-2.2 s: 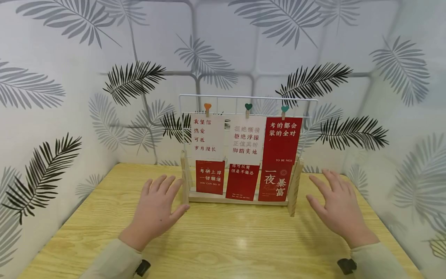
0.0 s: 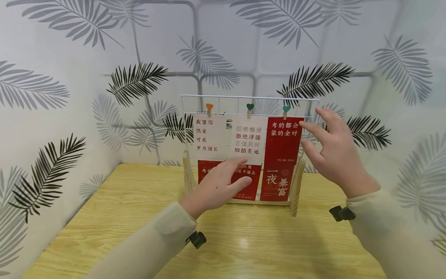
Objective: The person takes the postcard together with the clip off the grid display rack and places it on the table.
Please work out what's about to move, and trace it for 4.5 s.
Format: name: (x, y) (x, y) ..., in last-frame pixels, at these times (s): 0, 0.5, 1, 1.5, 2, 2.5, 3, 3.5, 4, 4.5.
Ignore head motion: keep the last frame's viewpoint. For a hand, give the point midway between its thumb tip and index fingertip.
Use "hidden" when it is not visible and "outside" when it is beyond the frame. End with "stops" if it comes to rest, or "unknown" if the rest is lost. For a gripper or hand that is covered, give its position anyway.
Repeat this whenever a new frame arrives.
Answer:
left hand: (248, 166) (257, 160) (263, 157) (266, 150) (265, 144) (266, 146) (264, 146) (263, 145) stops
right hand: (297, 133) (294, 116) (282, 110) (282, 109) (282, 110) (282, 109) (286, 110) (285, 112) (287, 111) (292, 111)

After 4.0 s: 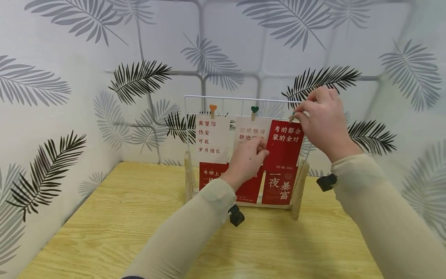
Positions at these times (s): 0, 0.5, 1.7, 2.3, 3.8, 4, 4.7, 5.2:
red postcard reading TO BE NO.1: (284, 146) (283, 147) (284, 157) (277, 168) (280, 210) (282, 214) (279, 222) (279, 228)
teal heart clip: (293, 116) (298, 117) (309, 128) (310, 143) (323, 185) (323, 188) (314, 198) (315, 204)
left hand: (266, 149) (264, 150) (265, 160) (260, 170) (263, 207) (265, 211) (264, 217) (263, 222)
right hand: (292, 114) (298, 114) (308, 126) (310, 140) (319, 181) (319, 184) (310, 193) (309, 198)

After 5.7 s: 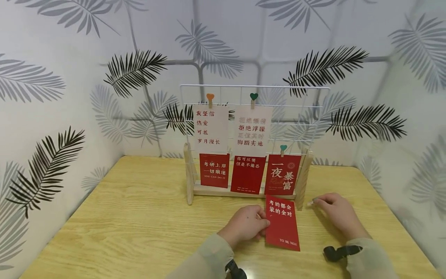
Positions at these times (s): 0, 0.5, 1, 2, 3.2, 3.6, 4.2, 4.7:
left hand: (266, 217) (266, 219) (267, 217) (267, 208) (258, 180) (250, 165) (239, 139) (237, 134)
right hand: (308, 195) (307, 198) (307, 197) (305, 180) (286, 154) (268, 136) (258, 107) (255, 99)

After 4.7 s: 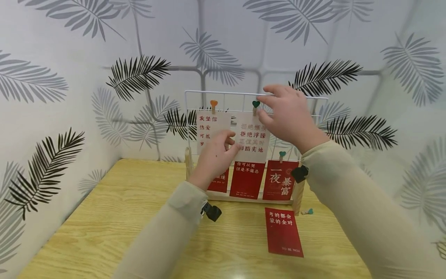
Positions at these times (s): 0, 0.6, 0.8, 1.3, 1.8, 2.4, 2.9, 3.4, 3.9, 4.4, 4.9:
white postcard with red and gray text: (252, 137) (254, 138) (253, 138) (252, 139) (252, 140) (250, 144) (249, 150) (248, 167) (249, 182) (248, 196) (249, 210)
dark green heart clip: (256, 106) (255, 106) (255, 107) (254, 109) (254, 111) (261, 107) (267, 118) (274, 148) (279, 160) (294, 173) (306, 191)
left hand: (238, 139) (241, 141) (241, 140) (238, 140) (238, 141) (237, 146) (236, 152) (234, 168) (237, 179) (237, 192) (237, 204)
right hand: (257, 106) (254, 106) (255, 107) (253, 108) (256, 109) (262, 105) (270, 116) (275, 143) (281, 154) (293, 167) (302, 183)

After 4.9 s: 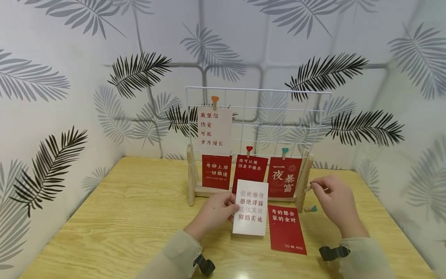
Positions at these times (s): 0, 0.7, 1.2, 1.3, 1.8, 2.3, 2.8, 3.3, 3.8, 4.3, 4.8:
white postcard with red and gray text: (251, 208) (249, 217) (251, 223) (251, 224) (252, 225) stops
dark green heart clip: (309, 188) (319, 196) (321, 207) stops
left hand: (239, 201) (237, 210) (236, 217) (237, 217) (237, 218) (236, 217) (237, 216) (237, 215) (237, 209) (233, 192) (220, 172)
right hand: (305, 181) (313, 188) (316, 196) (315, 198) (314, 200) (315, 201) (315, 199) (315, 194) (314, 184) (307, 174) (299, 162)

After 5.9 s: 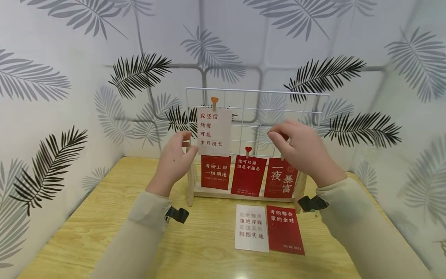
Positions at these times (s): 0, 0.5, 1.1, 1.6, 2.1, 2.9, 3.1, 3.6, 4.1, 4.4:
left hand: (198, 139) (201, 134) (207, 135) (206, 135) (205, 136) (203, 136) stops
right hand: (266, 136) (244, 126) (225, 110) (216, 101) (215, 104) (213, 105) (213, 106) (214, 104) stops

